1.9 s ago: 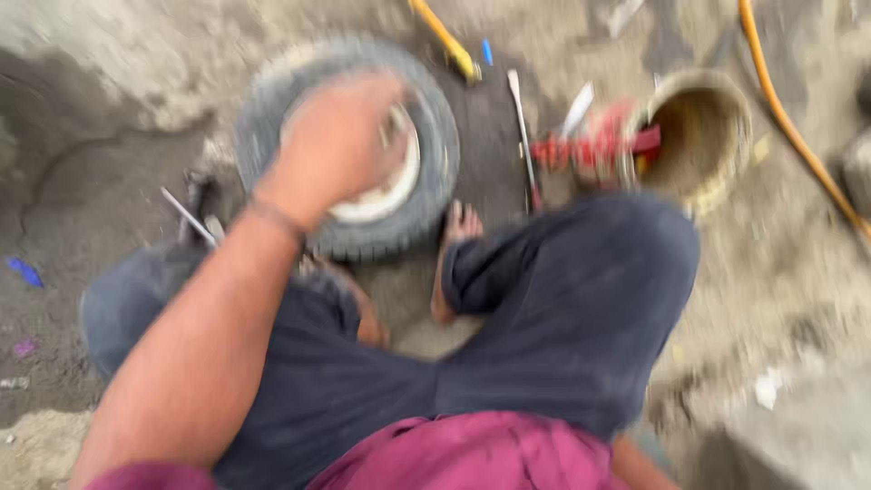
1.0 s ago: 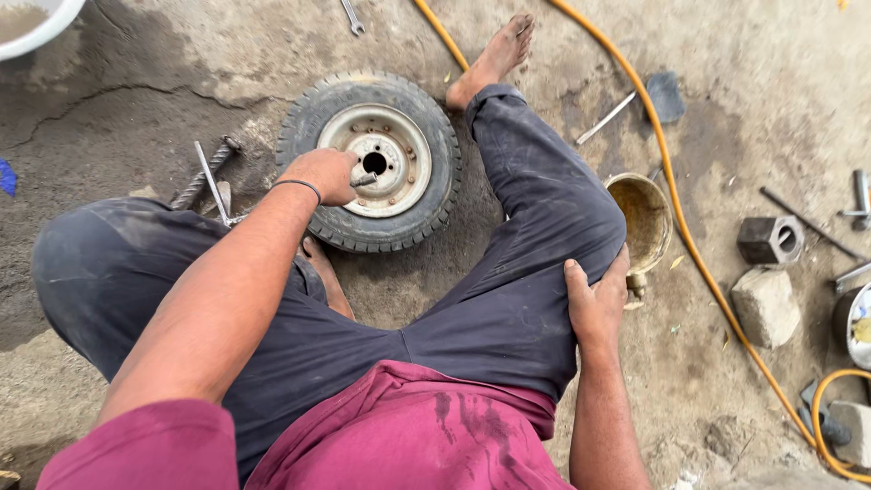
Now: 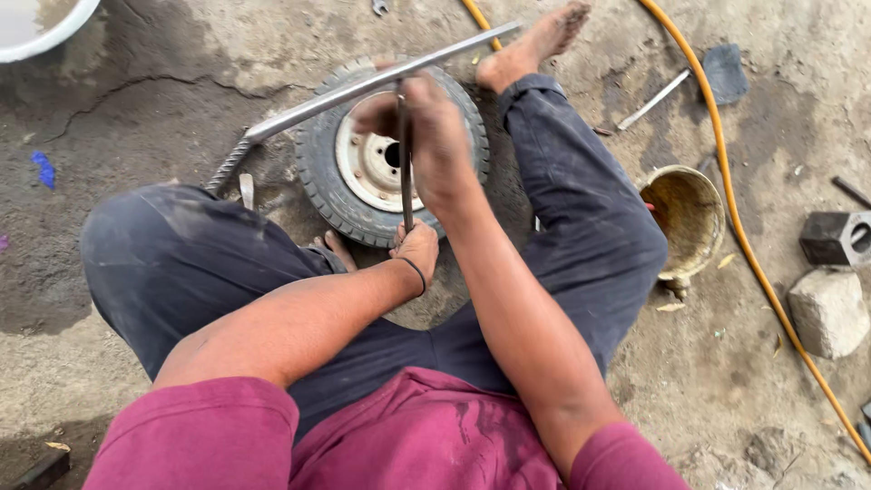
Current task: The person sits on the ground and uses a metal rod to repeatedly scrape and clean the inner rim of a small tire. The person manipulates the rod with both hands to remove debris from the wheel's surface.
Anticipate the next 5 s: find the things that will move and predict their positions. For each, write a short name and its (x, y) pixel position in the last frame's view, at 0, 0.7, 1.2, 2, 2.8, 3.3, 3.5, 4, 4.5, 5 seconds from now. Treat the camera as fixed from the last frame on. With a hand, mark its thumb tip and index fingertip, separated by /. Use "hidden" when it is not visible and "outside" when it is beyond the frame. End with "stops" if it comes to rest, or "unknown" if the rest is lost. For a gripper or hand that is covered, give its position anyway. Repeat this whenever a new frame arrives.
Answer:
metal T-handle socket wrench: (400, 73) (527, 150) (473, 158) (496, 138) (501, 149) (472, 144) (472, 165) (513, 149) (472, 161) (491, 160)
left hand: (408, 259)/(399, 255) (427, 270)/(437, 254) (426, 260)/(430, 244) (455, 202)/(439, 194) (467, 170)/(461, 169) (495, 141)/(499, 110) (485, 152)/(448, 133) (487, 189)/(486, 169) (475, 135)/(448, 137) (458, 207)/(447, 180)
right hand: (405, 84)/(379, 71) (537, 101)/(522, 138) (451, 164)/(461, 169) (531, 78)/(549, 66) (516, 89)/(521, 68) (482, 173)/(476, 162) (487, 177)/(490, 166) (522, 118)/(564, 88) (476, 168)/(477, 145) (497, 125)/(555, 118)

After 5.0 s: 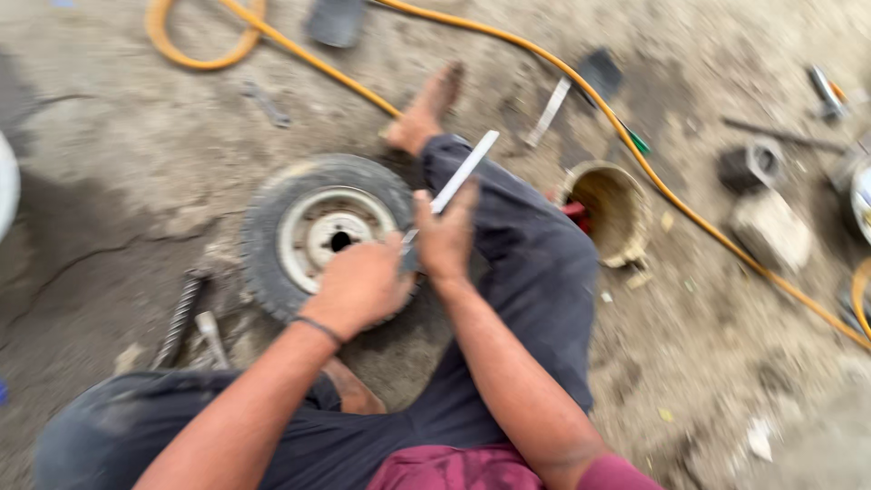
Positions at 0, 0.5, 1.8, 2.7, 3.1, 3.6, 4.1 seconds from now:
metal T-handle socket wrench: (422, 222) (378, 235) (420, 221) (408, 207) (412, 217) (424, 222) (434, 205)
left hand: (407, 274)/(390, 253) (363, 234)/(352, 215) (390, 257)/(378, 258) (375, 238)/(366, 235) (386, 248)/(378, 241) (412, 231)/(396, 191) (461, 256)/(442, 206)
right hand: (417, 190)/(464, 166) (391, 244)/(397, 229) (423, 202)/(487, 178) (408, 167)/(426, 124) (419, 204)/(499, 168) (440, 221)/(417, 212) (339, 210)/(350, 127)

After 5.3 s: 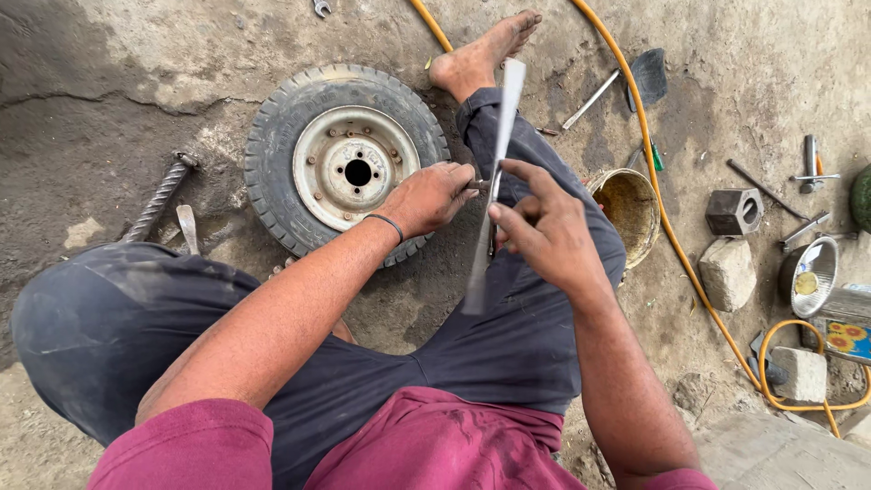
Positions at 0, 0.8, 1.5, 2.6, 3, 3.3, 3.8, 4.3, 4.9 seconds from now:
metal T-handle socket wrench: (494, 185) (493, 216) (484, 204) (455, 206) (435, 212) (451, 223) (445, 234) (433, 203) (468, 200)
left hand: (471, 195)/(462, 188) (465, 210)/(457, 202) (348, 141)/(349, 130) (366, 202)/(390, 190) (356, 64)/(339, 67) (415, 257)/(387, 247) (431, 287)/(410, 272) (408, 209)/(408, 192) (404, 250)/(400, 234)
right hand: (495, 208)/(509, 166) (486, 221)/(508, 232) (466, 210)/(468, 194) (439, 210)/(450, 197) (421, 227)/(445, 207) (461, 170)/(458, 174) (419, 221)/(459, 152) (436, 210)/(441, 186) (493, 153)/(541, 116)

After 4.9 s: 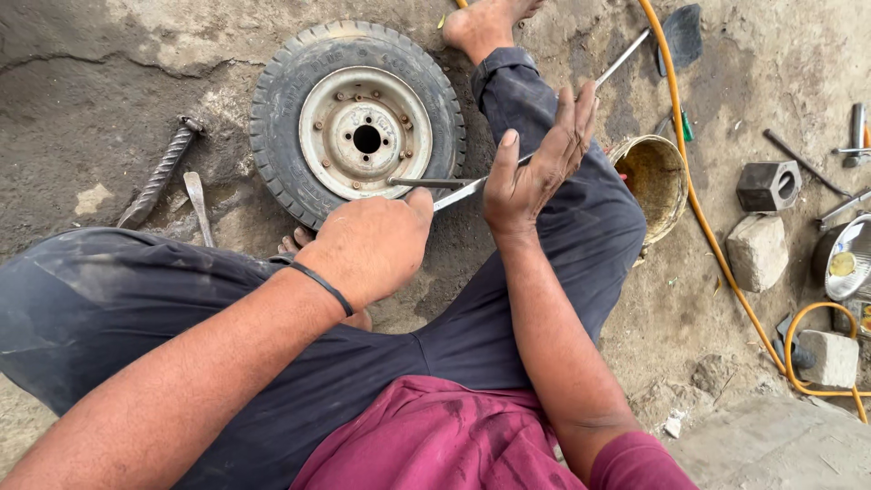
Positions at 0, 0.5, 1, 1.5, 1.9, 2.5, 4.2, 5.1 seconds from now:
metal T-handle socket wrench: (479, 185) (437, 213) (456, 183) (447, 179) (434, 175) (441, 168) (451, 192) (407, 170)
left hand: (409, 237)/(405, 220) (462, 233)/(452, 214) (415, 207)/(399, 190) (409, 211)/(404, 201) (432, 208)/(432, 178) (416, 184)/(394, 179) (462, 193)/(473, 100) (447, 178)/(410, 155)
right hand: (509, 134)/(565, 93) (437, 214)/(430, 169) (476, 122)/(474, 105) (492, 132)/(579, 135) (426, 190)/(410, 142) (476, 119)/(570, 94) unknown

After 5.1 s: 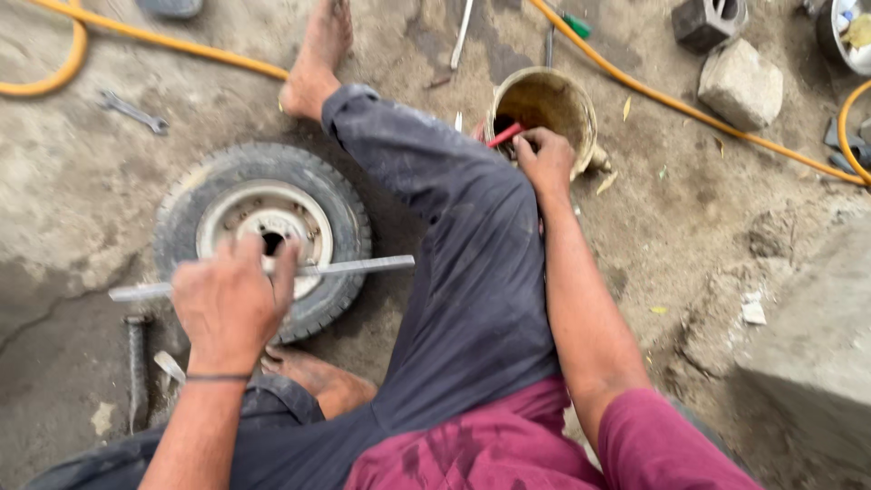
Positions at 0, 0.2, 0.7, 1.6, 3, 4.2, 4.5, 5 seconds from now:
metal T-handle socket wrench: (265, 276) (299, 313) (304, 264) (338, 238) (333, 264) (327, 258) (335, 265) (306, 273)
left hand: (302, 259)/(265, 262) (338, 315)/(308, 294) (294, 258)/(322, 256) (329, 260)/(330, 251) (339, 269)/(328, 268) (300, 280)/(299, 272) (298, 283)/(301, 272) (312, 292)/(309, 284)
right hand: (520, 144)/(525, 141) (513, 163)/(515, 162) (380, 240)/(375, 220) (325, 289)/(307, 222) (301, 334)/(287, 285) (298, 289)/(287, 274) (297, 288)/(289, 272) (261, 307)/(259, 295)

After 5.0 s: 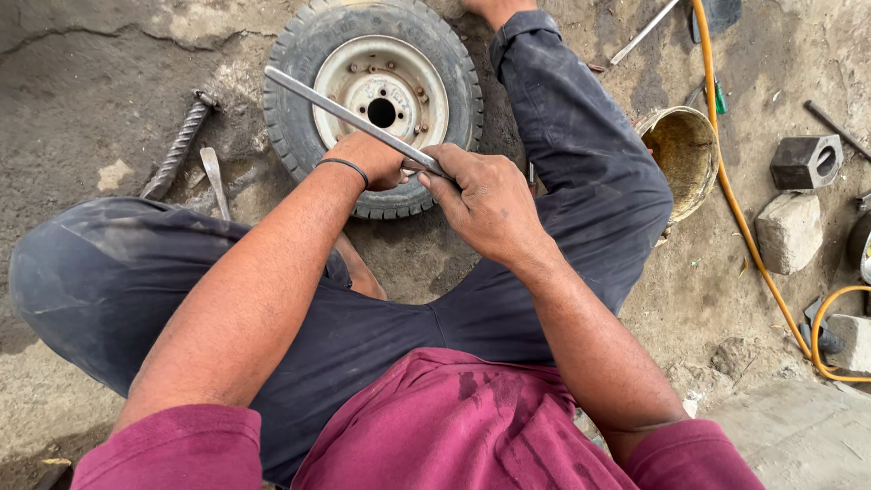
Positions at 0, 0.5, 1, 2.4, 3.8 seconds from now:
metal T-handle socket wrench: (435, 166) (415, 157) (383, 175) (401, 191) (386, 177)
left hand: (402, 182)/(400, 172) (387, 181)/(388, 169) (375, 98)/(330, 97) (381, 226)/(363, 210) (367, 224)/(354, 216)
right hand: (424, 177)/(425, 163) (413, 172)/(434, 164) (420, 220)/(452, 211) (404, 184)/(398, 146) (446, 120)/(485, 92)

